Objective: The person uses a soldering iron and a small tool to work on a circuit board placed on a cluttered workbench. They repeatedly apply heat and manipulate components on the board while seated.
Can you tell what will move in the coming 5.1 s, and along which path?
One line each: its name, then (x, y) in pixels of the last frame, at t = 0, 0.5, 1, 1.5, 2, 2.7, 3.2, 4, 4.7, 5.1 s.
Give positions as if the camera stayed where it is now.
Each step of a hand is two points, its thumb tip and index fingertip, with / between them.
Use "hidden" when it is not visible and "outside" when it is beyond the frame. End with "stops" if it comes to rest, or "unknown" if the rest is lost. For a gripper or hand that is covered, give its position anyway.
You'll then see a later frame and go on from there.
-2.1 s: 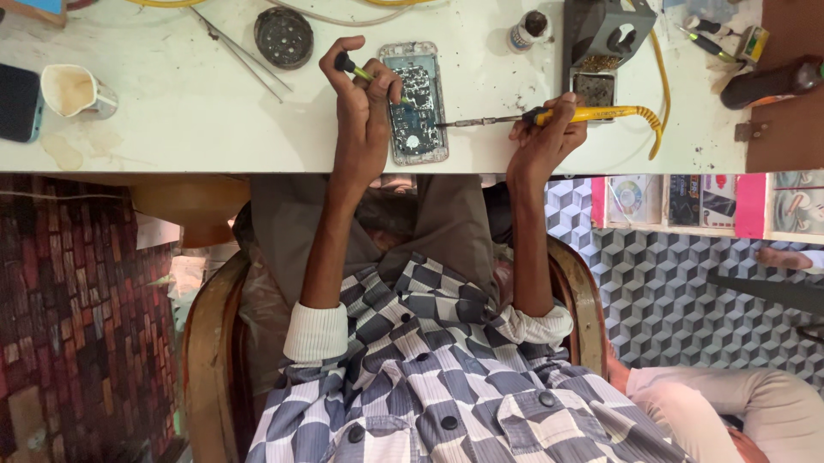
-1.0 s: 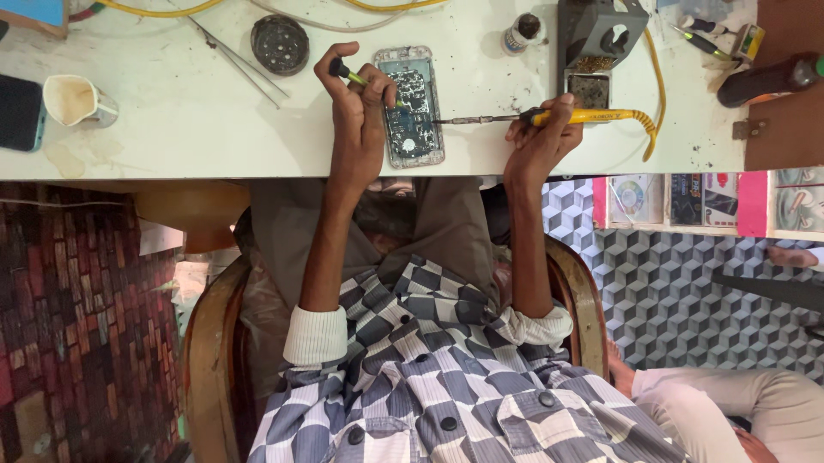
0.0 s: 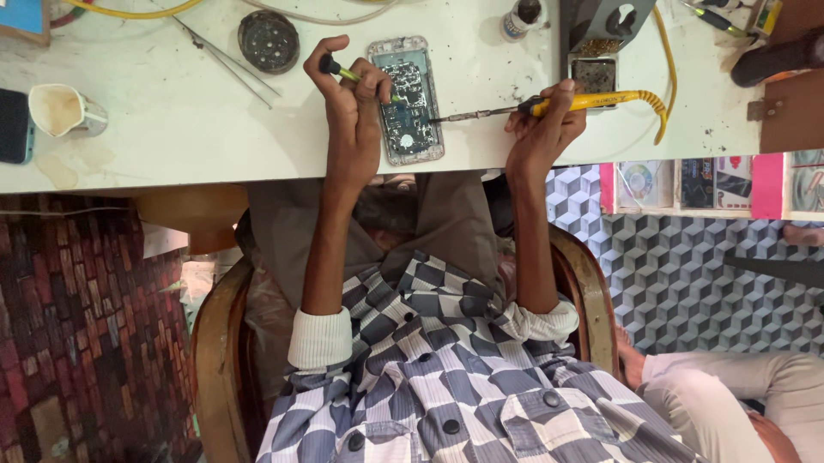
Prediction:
right hand: (573, 83)/(548, 99) (575, 81)/(546, 97) (572, 85)/(546, 97) (575, 84)/(545, 97) (577, 86)/(546, 99) (571, 86)/(544, 100) (567, 86)/(547, 96) (560, 90)/(541, 99) (556, 89)/(533, 102) (551, 90)/(528, 104)

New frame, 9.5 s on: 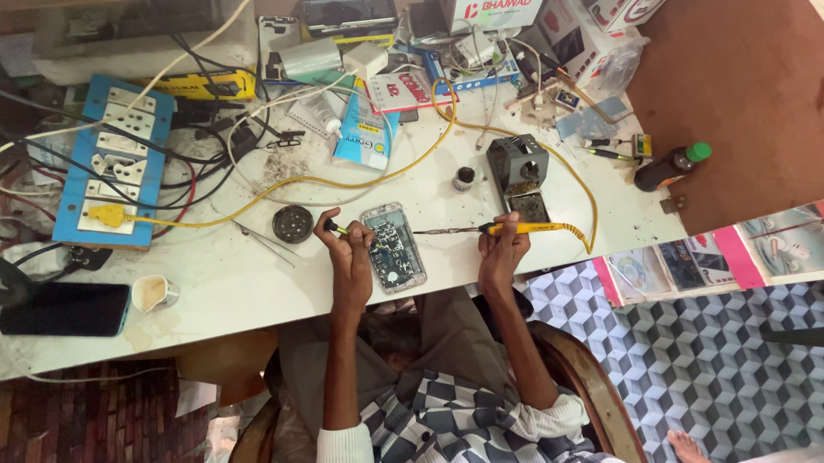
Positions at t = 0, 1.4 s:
right hand: (516, 217)/(497, 225) (493, 215)/(482, 225)

